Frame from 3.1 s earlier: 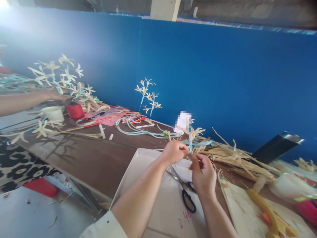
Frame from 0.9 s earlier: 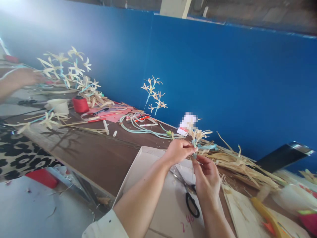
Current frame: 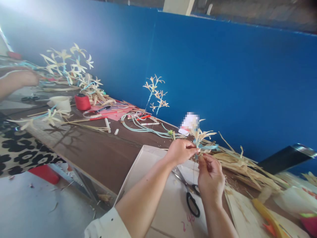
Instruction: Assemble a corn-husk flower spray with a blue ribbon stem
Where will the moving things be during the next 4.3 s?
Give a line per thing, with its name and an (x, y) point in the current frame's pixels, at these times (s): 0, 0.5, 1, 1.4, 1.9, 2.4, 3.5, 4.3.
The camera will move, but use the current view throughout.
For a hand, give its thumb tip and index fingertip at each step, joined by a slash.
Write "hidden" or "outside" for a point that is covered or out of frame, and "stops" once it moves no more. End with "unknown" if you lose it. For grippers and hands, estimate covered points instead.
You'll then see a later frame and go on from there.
right hand: (202, 157)/(201, 157) (199, 156)/(198, 157) (191, 163)/(190, 157) (214, 182)/(213, 169) (195, 155)/(191, 159) (193, 156)/(192, 155) (190, 155)/(189, 157) (201, 150)/(189, 154)

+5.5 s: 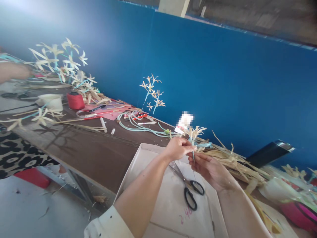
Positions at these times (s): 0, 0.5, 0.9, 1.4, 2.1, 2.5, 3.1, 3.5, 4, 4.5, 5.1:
corn-husk flower spray with blue stem: (193, 141) (193, 142) (193, 142) (193, 142) (189, 141) (193, 140) (195, 140) (203, 143) (205, 142) (204, 141) (205, 138)
left hand: (199, 148)/(194, 151) (198, 149)/(193, 151) (196, 148)/(191, 150) (197, 147)/(191, 149) (194, 146)/(189, 148) (198, 145)/(194, 150) (200, 146)/(197, 147) (202, 152)/(200, 152) (205, 155)/(202, 155) (207, 156)/(200, 156) (204, 151)/(201, 154)
right hand: (196, 156)/(191, 154) (193, 157)/(190, 157) (192, 156)/(191, 156) (195, 160)/(191, 156) (183, 183)/(185, 165) (205, 166)/(197, 161) (195, 157)/(192, 158) (202, 157)/(197, 158) (203, 157)/(197, 158) (201, 159)/(194, 158) (200, 159)/(196, 158)

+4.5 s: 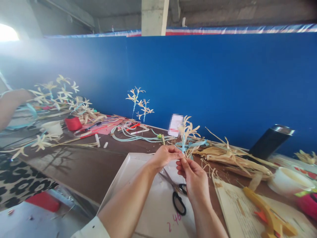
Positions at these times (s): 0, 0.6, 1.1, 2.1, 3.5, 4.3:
corn-husk flower spray with blue stem: (184, 140) (185, 137) (190, 138) (188, 139) (183, 135) (183, 139)
left hand: (185, 155)/(182, 156) (184, 150)/(184, 154) (184, 148)/(185, 153) (187, 156)/(186, 159) (183, 150)/(188, 154) (181, 150)/(183, 158)

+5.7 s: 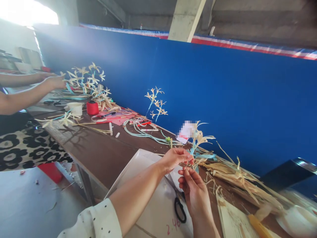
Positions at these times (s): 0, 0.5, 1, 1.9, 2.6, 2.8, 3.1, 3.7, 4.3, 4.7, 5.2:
corn-husk flower spray with blue stem: (195, 147) (196, 147) (195, 146) (192, 146) (191, 146) (187, 142) (184, 136) (179, 136) (181, 142) stops
left hand: (194, 156)/(191, 161) (189, 148)/(197, 158) (195, 158)/(194, 161) (193, 152)/(194, 152) (191, 152)/(192, 152) (187, 148)/(190, 149) (185, 144)/(186, 145) (180, 143)/(181, 144) (184, 147)/(183, 148) (183, 147)/(182, 149) (180, 146)/(180, 149)
right hand: (186, 171)/(184, 169) (188, 172)/(187, 169) (187, 171)/(186, 169) (196, 171)/(195, 166) (197, 161)/(198, 161) (193, 151)/(194, 152) (191, 141)/(192, 143) (186, 142)/(184, 141) (184, 144)/(183, 144) stops

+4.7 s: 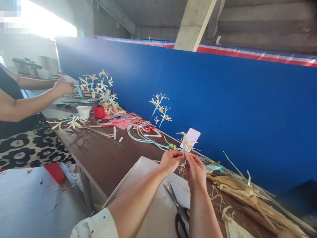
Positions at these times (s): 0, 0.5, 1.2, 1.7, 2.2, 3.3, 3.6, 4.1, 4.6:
corn-husk flower spray with blue stem: (185, 149) (185, 149) (182, 145) (181, 144) (175, 140) (182, 143) (185, 145) (184, 145) (181, 144)
left hand: (187, 156)/(186, 159) (184, 155)/(184, 158) (183, 152)/(183, 154) (183, 151)/(183, 153) (178, 147)/(177, 148) (184, 149)/(181, 143) (186, 152)/(186, 150) (182, 146)/(181, 148) (180, 146)/(179, 149)
right hand: (188, 153)/(187, 154) (186, 153)/(185, 154) (186, 153)/(184, 154) (185, 152)/(184, 153) (181, 152)/(183, 153) (185, 151)/(183, 149) (187, 153)/(183, 152) (184, 154)/(181, 153) (182, 154)/(180, 154)

